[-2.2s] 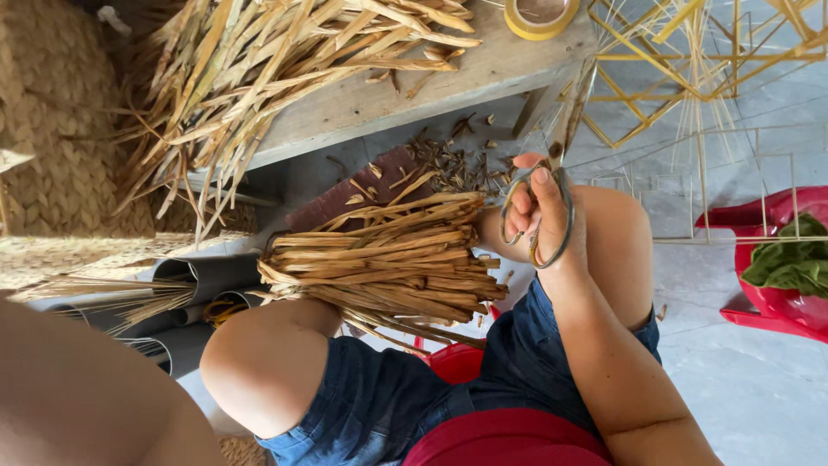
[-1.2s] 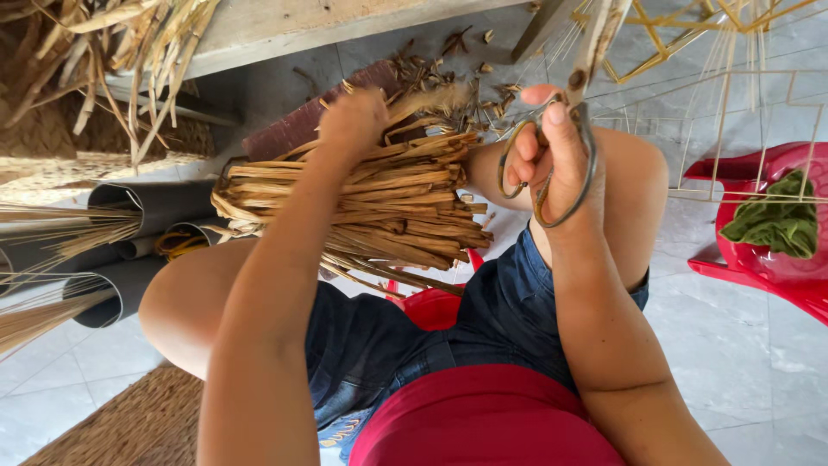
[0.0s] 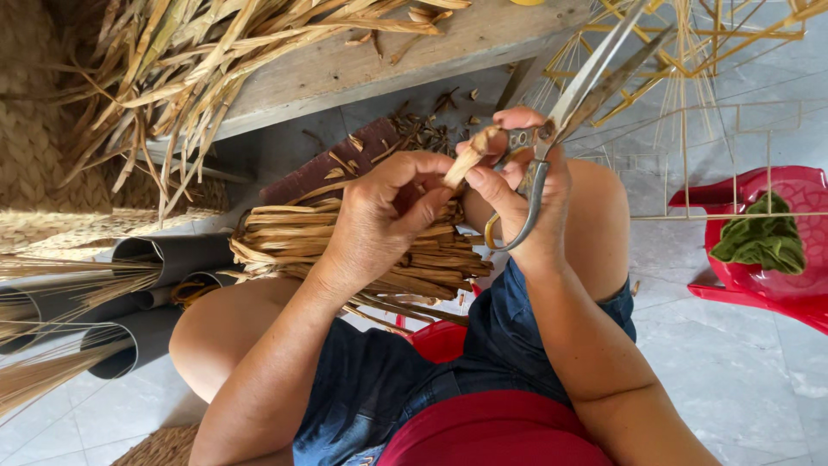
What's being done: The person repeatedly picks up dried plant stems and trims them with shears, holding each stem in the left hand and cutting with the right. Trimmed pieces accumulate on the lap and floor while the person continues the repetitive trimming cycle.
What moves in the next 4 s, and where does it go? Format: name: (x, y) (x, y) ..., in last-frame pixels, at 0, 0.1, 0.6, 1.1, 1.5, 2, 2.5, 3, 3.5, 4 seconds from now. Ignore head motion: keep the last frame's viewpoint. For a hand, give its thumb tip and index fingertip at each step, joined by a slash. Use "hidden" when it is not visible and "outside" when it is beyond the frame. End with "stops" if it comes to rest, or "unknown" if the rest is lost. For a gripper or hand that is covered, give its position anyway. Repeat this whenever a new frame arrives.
metal shears: (545, 136) (543, 139) (449, 176) (455, 181) (494, 175) (687, 207) (769, 239) (462, 222) (495, 187) (381, 255)
dried plant stem: (455, 175) (458, 177) (413, 186) (425, 182) (457, 184) (461, 169) (422, 138) (228, 176) (409, 187) (293, 179)
left hand: (449, 194)/(449, 164) (452, 198)/(449, 172) (417, 162)/(417, 155) (432, 167)/(428, 165) (441, 181)/(443, 168) (327, 106)/(358, 106) (73, 69)/(114, 54) (212, 114)/(277, 106) (419, 196)/(407, 190) (268, 156)/(346, 182)
right hand: (469, 173)/(505, 120) (463, 175)/(498, 124) (420, 232)/(443, 159) (426, 225)/(441, 178) (450, 199)/(468, 165) (657, 212)/(679, 199) (822, 207)/(781, 199) (462, 268)/(460, 210) (476, 226)/(481, 197) (367, 297)/(369, 259)

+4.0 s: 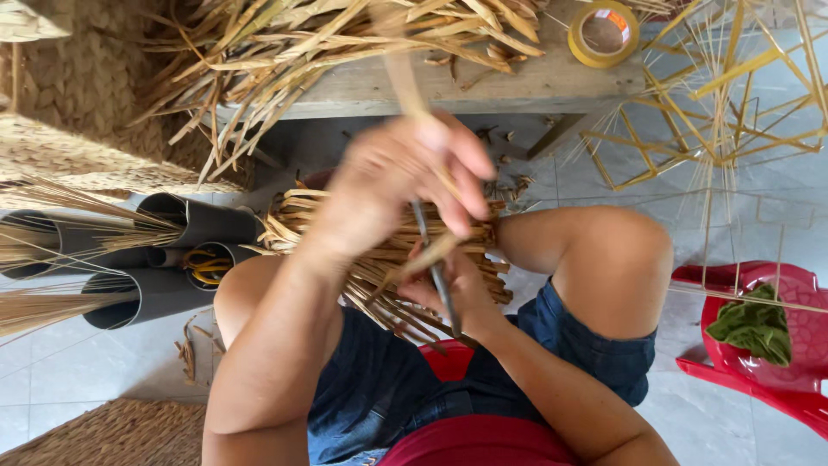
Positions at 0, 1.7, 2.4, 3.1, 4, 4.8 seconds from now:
metal shears: (431, 256) (502, 139) (561, 137) (514, 169) (487, 181) (555, 172)
dried plant stem: hidden hidden (429, 127) (464, 214) (458, 205) (484, 215)
left hand: (428, 129)/(472, 170) (350, 145)/(353, 147) (409, 150)/(406, 152) (486, 174)/(489, 155) (468, 157)/(467, 153) (508, 182)/(508, 173)
right hand: (409, 293)/(419, 257) (480, 157)/(485, 137) (531, 156)/(540, 138) (472, 201)/(500, 166) (457, 225)/(487, 163) (504, 196)/(519, 170)

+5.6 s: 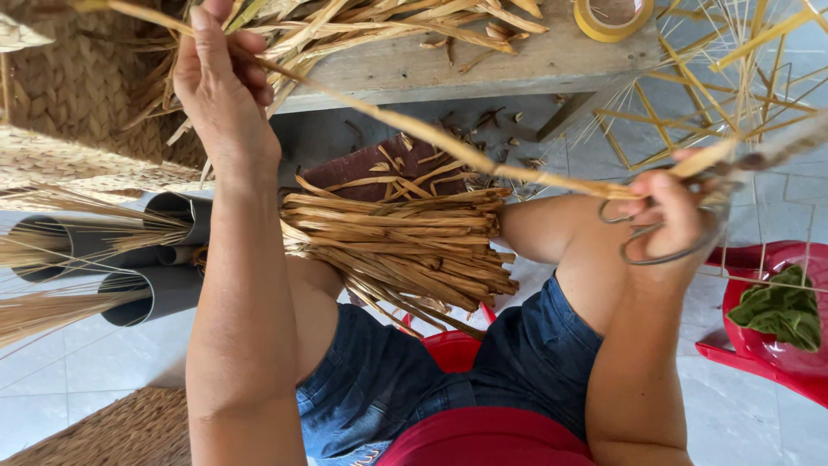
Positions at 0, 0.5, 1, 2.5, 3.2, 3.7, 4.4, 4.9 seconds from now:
metal shears: (737, 168) (506, 182) (546, 172) hidden (549, 115) (585, 101) (512, 160) (540, 158)
dried plant stem: (433, 136) (419, 113) (471, 148) hidden hidden hidden hidden hidden
dried plant stem: hidden hidden hidden hidden (426, 138) (510, 158) (462, 137) (474, 136)
left hand: (209, 14)/(247, 2) (425, 133)/(426, 133) (482, 170)/(486, 168) (379, 163)/(384, 156) (397, 136)/(387, 138) (485, 197)/(484, 189) (460, 122)/(471, 106) (477, 139)/(487, 115)
right hand: (662, 186)/(677, 160) (487, 228)/(508, 176) (498, 215)/(517, 179) unknown

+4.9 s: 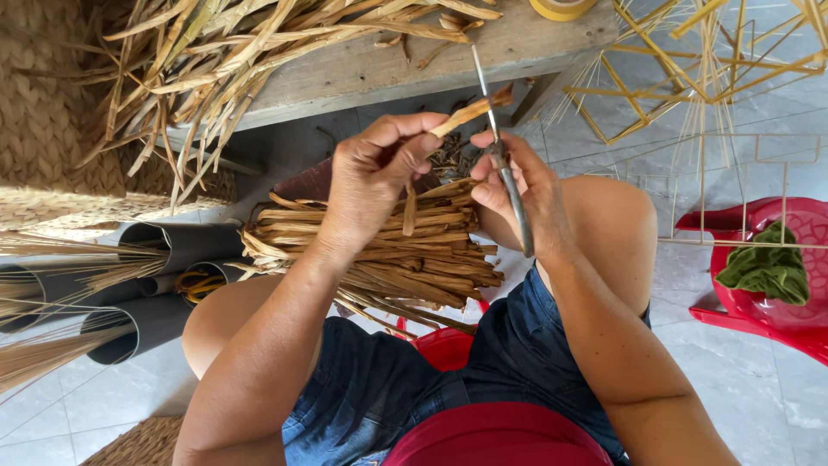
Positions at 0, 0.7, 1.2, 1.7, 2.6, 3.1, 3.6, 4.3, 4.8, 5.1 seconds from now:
metal shears: (499, 153) (516, 155) (718, 124) (474, 203) (548, 160) (657, 15) (604, 40) (549, 67) (551, 80) (555, 89)
dried plant stem: (427, 140) (484, 154) (519, 124) (360, 95) (491, 201) (425, 82) hidden hidden hidden hidden
dried plant stem: hidden hidden hidden hidden hidden hidden hidden (440, 115) (479, 127) (478, 130)
left hand: (430, 142)/(437, 117) (479, 174)/(478, 130) (381, 145)/(405, 149) (220, 72)/(242, 62) (464, 208)/(474, 219) (254, 133)/(270, 130) (317, 143)/(314, 139) (420, 145)/(413, 142) (470, 152)/(466, 136) (469, 153)/(465, 137)
right hand: (471, 190)/(479, 145) (468, 191)/(484, 151) (680, 107)/(689, 96) (467, 239)/(454, 207) (517, 198)/(516, 163) (589, 11)/outside unknown

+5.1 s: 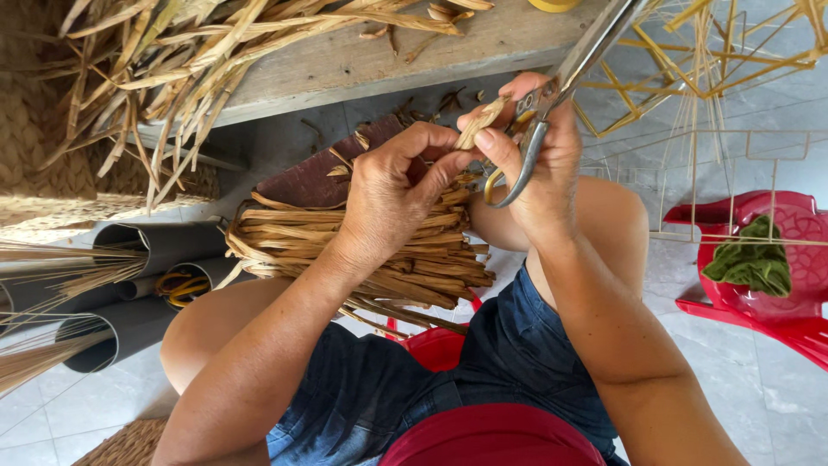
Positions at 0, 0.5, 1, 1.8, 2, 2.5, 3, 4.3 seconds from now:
metal shears: (552, 91) (461, 147) (456, 152) (562, 131) (681, 108) (487, 202) (494, 171) (577, 125)
dried plant stem: (471, 133) (419, 127) (432, 130) (509, 139) (557, 133) (362, 143) (409, 138) hidden
left hand: (462, 158)/(457, 141) (422, 124)/(422, 117) (435, 129)/(430, 134) (461, 160)/(468, 154) (454, 161)/(483, 191) (291, 40)/(319, 31) (413, 159)/(409, 159) (291, 105)/(296, 104)
right hand: (481, 137)/(510, 91) (429, 205)/(448, 136) (427, 202)/(448, 154) (497, 146)/(520, 110) (596, 124)/(625, 88) (471, 245)/(463, 212) (473, 214)/(480, 166) (563, 144)/(549, 141)

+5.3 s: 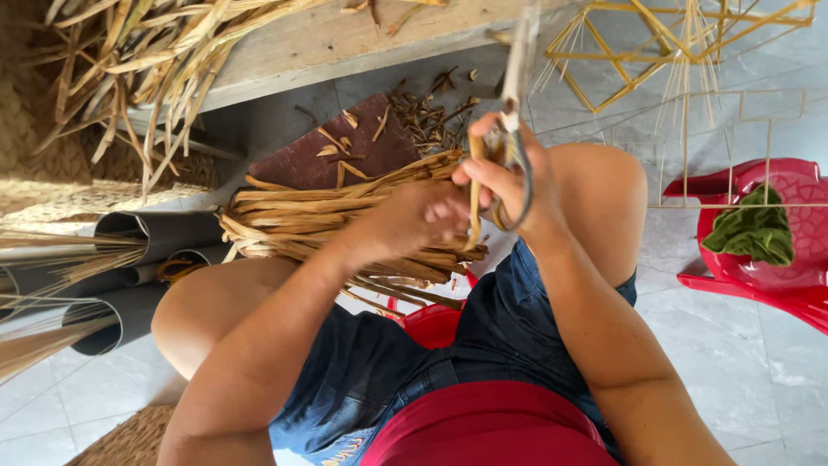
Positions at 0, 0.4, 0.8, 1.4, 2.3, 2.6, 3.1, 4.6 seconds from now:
metal shears: (510, 114) (456, 231) (499, 189) (473, 201) (480, 181) (378, 220) (396, 274) (527, 161)
dried plant stem: (475, 201) (424, 197) (383, 223) (410, 167) (385, 154) (279, 210) (411, 185) outside
left hand: (461, 215)/(468, 201) (420, 139)/(447, 125) (401, 160)/(422, 119) (416, 174)/(407, 154) (392, 162)/(404, 146) (216, 111)/(242, 116) (389, 185)/(404, 188) outside/(9, 2)
right hand: (472, 167)/(478, 134) (434, 262)/(436, 234) (460, 241)/(485, 185) (450, 244)/(462, 205) (433, 240)/(447, 194) (357, 250)/(365, 208) (380, 256)/(374, 240) (512, 179)/(501, 169)

